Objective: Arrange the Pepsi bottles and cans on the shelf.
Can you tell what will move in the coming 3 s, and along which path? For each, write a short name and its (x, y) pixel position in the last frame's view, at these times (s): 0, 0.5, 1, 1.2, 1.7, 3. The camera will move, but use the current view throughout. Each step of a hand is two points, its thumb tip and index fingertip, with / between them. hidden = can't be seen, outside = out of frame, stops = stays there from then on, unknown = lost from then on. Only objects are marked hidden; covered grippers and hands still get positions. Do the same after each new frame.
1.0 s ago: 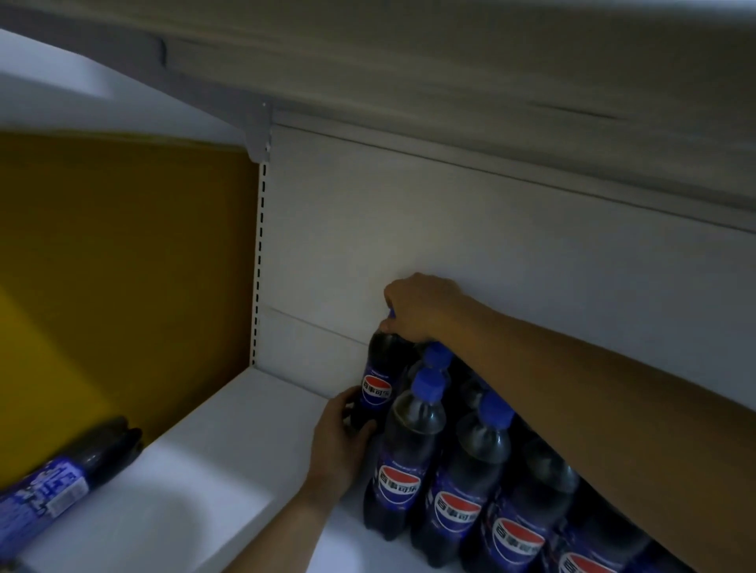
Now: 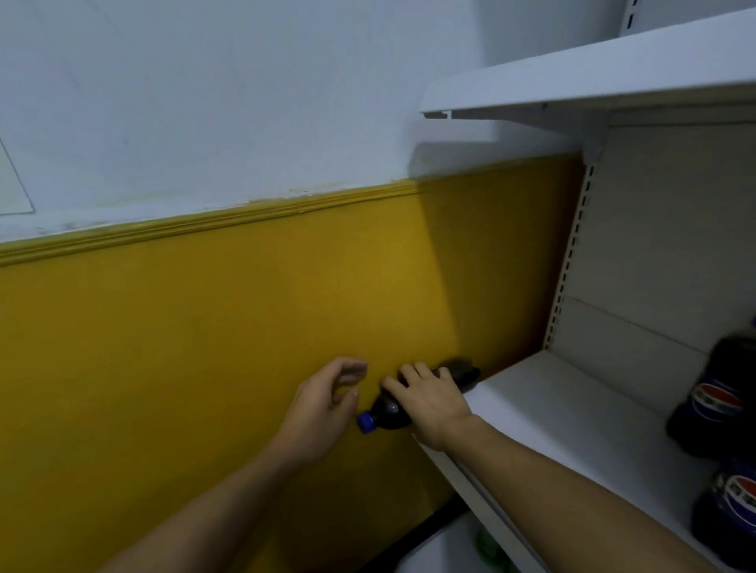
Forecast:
Pepsi bottle with blue cap: (422, 395) (504, 342) (681, 391) (702, 405) (701, 417) outside
left hand: (358, 387)/(367, 365) (539, 419)/(504, 358) (683, 472)/(686, 411) (683, 461)/(700, 417) (694, 468)/(703, 415) (634, 412)/(613, 354)
right hand: (417, 418)/(389, 379) (503, 324)/(515, 287) (670, 311)/(725, 313) (699, 333)/(754, 333) (712, 346)/(739, 342) outside

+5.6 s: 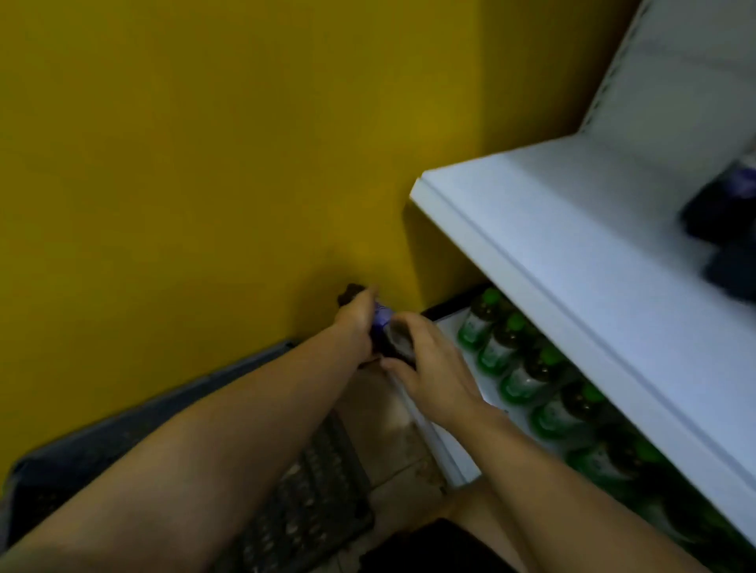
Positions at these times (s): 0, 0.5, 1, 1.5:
Pepsi bottle with blue cap: (382, 326) (645, 80) outside outside
left hand: (379, 284)/(390, 307) (528, 86)/(546, 142) outside/(715, 132) (681, 248)/(705, 185)
right hand: (381, 355)/(389, 315) outside outside outside

